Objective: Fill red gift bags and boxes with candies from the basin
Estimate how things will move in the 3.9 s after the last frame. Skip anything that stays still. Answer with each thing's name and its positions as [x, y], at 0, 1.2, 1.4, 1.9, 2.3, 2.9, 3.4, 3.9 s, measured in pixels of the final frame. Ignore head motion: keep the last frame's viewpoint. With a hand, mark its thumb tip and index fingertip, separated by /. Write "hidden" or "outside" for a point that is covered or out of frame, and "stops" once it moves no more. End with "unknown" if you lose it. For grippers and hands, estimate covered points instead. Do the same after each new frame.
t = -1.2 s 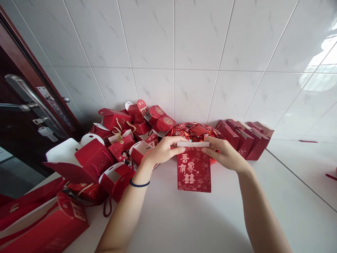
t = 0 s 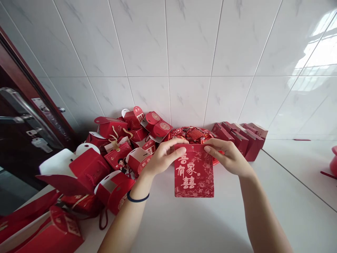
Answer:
red paper gift bag with gold characters: [194, 170] [262, 155] [268, 153] [263, 150] [264, 149] [267, 150] stops
left hand: [186, 150]/[187, 147] [193, 158]/[197, 160] [192, 159]/[196, 161] [192, 159]/[196, 161] [192, 158]/[196, 161] [194, 158]/[197, 160] [194, 158]/[195, 165] [194, 161]/[198, 158]

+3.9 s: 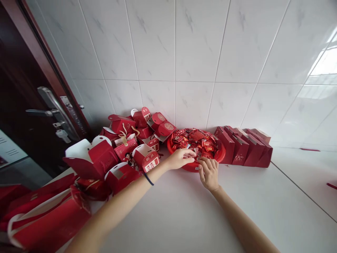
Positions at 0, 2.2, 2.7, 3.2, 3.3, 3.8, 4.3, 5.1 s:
red paper gift bag with gold characters: hidden [146, 136] [147, 128] [150, 123] [151, 122] [202, 142] [204, 165] [190, 183]
left hand: [193, 159]/[197, 157] [156, 130]/[151, 129] [158, 123]/[154, 118] unknown
right hand: [201, 164]/[196, 163] [200, 165]/[196, 162] [200, 165]/[196, 163] [200, 165]/[196, 163] [200, 165]/[196, 163] [241, 136]/[221, 141] [215, 150]/[205, 152] [196, 163]/[208, 172]

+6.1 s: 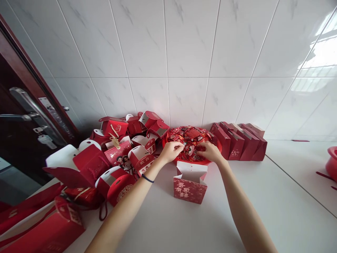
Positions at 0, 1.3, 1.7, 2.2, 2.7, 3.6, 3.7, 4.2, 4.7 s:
red and gold biscuit packet: hidden hidden hidden [203, 142] [185, 145] [171, 140] stops
left hand: [184, 147]/[186, 149] [183, 152]/[186, 149] [182, 151]/[186, 149] [183, 151]/[186, 149] [182, 141]/[184, 142] [165, 134]/[165, 136] [164, 134]/[165, 135] [164, 133]/[165, 133] [165, 134]/[168, 131]
right hand: [198, 152]/[195, 147] [208, 136]/[205, 138] [201, 149]/[198, 144] [209, 139]/[204, 139] [189, 140]/[186, 140] [195, 144]/[190, 142] [194, 145]/[189, 143] [185, 153]/[176, 153] [187, 146]/[183, 143]

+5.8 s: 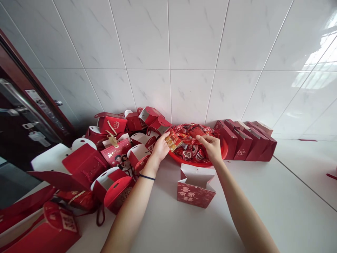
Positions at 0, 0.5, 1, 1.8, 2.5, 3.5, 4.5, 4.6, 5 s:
red and gold biscuit packet: [173, 141] [182, 146] [171, 138] [176, 139] [180, 145] [185, 153] [170, 155] [170, 155] [185, 156]
red and black wrapped candy: [191, 141] [188, 139] [173, 133] hidden hidden hidden hidden hidden [191, 141]
small gold and red wrapped candy: hidden hidden hidden [185, 145] [194, 138] [190, 141] [199, 171] [200, 177] hidden
left hand: [170, 132]/[174, 130] [178, 136]/[177, 137] [165, 131]/[168, 129] [171, 132]/[169, 133] [178, 136]/[176, 136] [189, 139]/[180, 147] [177, 138]/[177, 138] [176, 138]/[177, 138] [187, 140]/[187, 133]
right hand: [196, 136]/[197, 142] [194, 141]/[194, 139] [195, 138]/[193, 138] [188, 149]/[183, 145] [197, 139]/[195, 134] [191, 140]/[191, 138] [199, 170]/[195, 168] [199, 168]/[194, 167] [193, 147]/[191, 138]

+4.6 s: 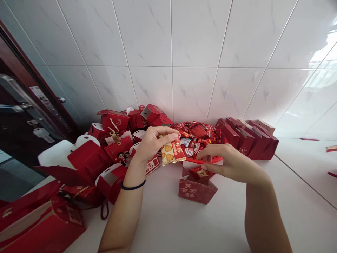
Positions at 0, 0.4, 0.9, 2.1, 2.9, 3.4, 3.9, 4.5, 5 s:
red paper gift bag with gold characters: [197, 185] [197, 185] [197, 185] [197, 185] [197, 185] [198, 180] [197, 176] [197, 178] [197, 179]
red and gold biscuit packet: [173, 152] [188, 152] [169, 160] [197, 141] [207, 137] [205, 146] [225, 132] [198, 161] [201, 163]
red and black wrapped candy: hidden [194, 138] [203, 156] hidden hidden hidden hidden hidden hidden
left hand: [179, 135]/[179, 136] [190, 136]/[190, 130] [181, 144]/[186, 143] [197, 137]/[197, 130] [200, 147]/[197, 136] [194, 167]/[199, 161] [194, 165]/[198, 161] [194, 169]/[195, 161] [193, 172]/[197, 161]
right hand: [201, 164]/[196, 163] [195, 144]/[194, 135] [206, 154]/[199, 152] [203, 142]/[199, 130] [210, 142]/[208, 140] [210, 148]/[206, 143] [230, 133]/[231, 131] [205, 159]/[203, 160] [208, 160]/[209, 163]

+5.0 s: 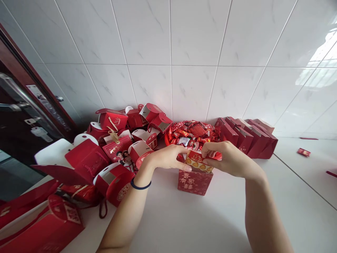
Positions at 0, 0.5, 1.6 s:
red paper gift bag with gold characters: [195, 178] [195, 177] [200, 165]
left hand: [192, 171]/[195, 161] [191, 171]/[197, 159] [190, 144]/[195, 139]
right hand: [206, 159]/[207, 162] [204, 162]/[197, 167] [210, 145]/[205, 144]

